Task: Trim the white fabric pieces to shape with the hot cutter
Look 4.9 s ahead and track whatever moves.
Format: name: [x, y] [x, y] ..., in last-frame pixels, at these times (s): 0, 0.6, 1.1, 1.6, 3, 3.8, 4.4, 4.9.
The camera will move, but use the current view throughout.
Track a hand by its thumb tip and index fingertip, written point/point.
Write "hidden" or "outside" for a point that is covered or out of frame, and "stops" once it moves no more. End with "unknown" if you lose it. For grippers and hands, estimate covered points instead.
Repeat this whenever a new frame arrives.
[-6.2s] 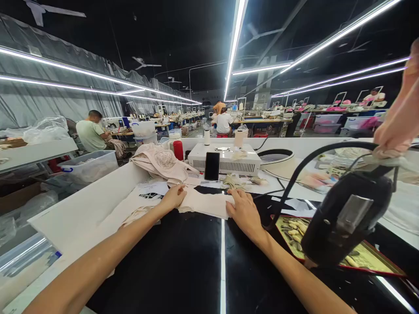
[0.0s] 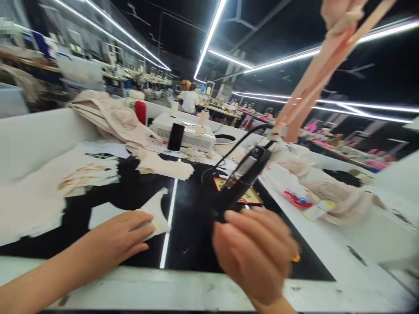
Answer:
black hot cutter: [242, 181] [228, 171] [234, 184] [238, 204] [234, 206] stops
right hand: [213, 220]/[212, 224] [205, 179]/[222, 162] [200, 190]/[220, 178] [200, 215]/[222, 180] [194, 217]/[218, 183] [195, 215]/[198, 213] [194, 213]/[206, 200] [194, 211]/[210, 194]

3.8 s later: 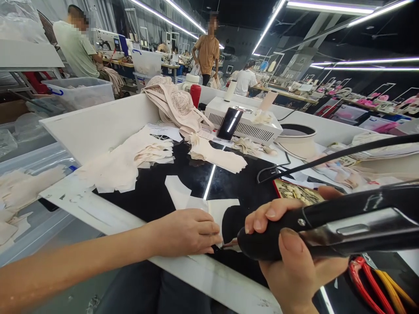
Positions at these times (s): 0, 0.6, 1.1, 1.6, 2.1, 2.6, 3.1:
black hot cutter: [337, 229] [334, 227] [336, 225] [339, 224] [328, 219] [254, 193] [308, 193]
right hand: [280, 220]/[282, 219] [279, 217]/[296, 205] [277, 215]/[306, 199] [275, 212]/[321, 186] [273, 213]/[319, 187] [230, 190]/[268, 184] [277, 189]/[314, 183]

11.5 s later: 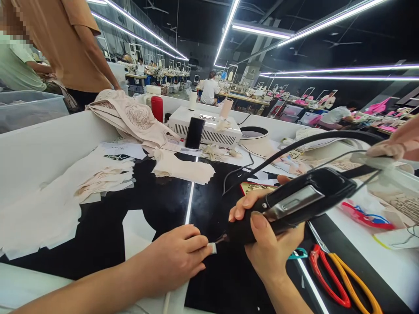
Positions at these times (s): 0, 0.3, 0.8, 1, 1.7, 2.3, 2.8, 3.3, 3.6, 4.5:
black hot cutter: [291, 205] [288, 206] [284, 206] [284, 206] [281, 206] [293, 213] [295, 213] [293, 212] [283, 203] [264, 196]
left hand: [209, 265]/[213, 249] [209, 264]/[214, 249] [206, 259]/[211, 246] [207, 260]/[211, 247] [205, 259]/[210, 246] [204, 258]/[211, 249] [194, 242]/[206, 247] [195, 242]/[199, 248] [195, 243]/[200, 248] [195, 242]/[197, 251]
right hand: [251, 207]/[275, 185] [247, 205]/[272, 184] [245, 206]/[271, 187] [241, 205]/[268, 190] [240, 203]/[265, 195] [249, 212]/[276, 189] [250, 213]/[276, 188] [250, 210]/[278, 185] [244, 202]/[269, 182] [229, 197]/[252, 175]

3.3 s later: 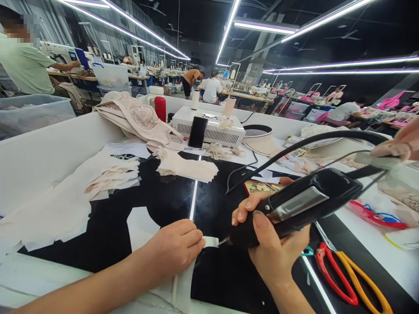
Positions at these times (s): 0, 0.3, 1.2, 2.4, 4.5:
black hot cutter: [297, 207] [286, 198] [267, 192] [274, 203] hidden
right hand: [254, 206]/[282, 181] [247, 198]/[272, 178] [233, 193]/[256, 172] [237, 205]/[260, 181] unknown

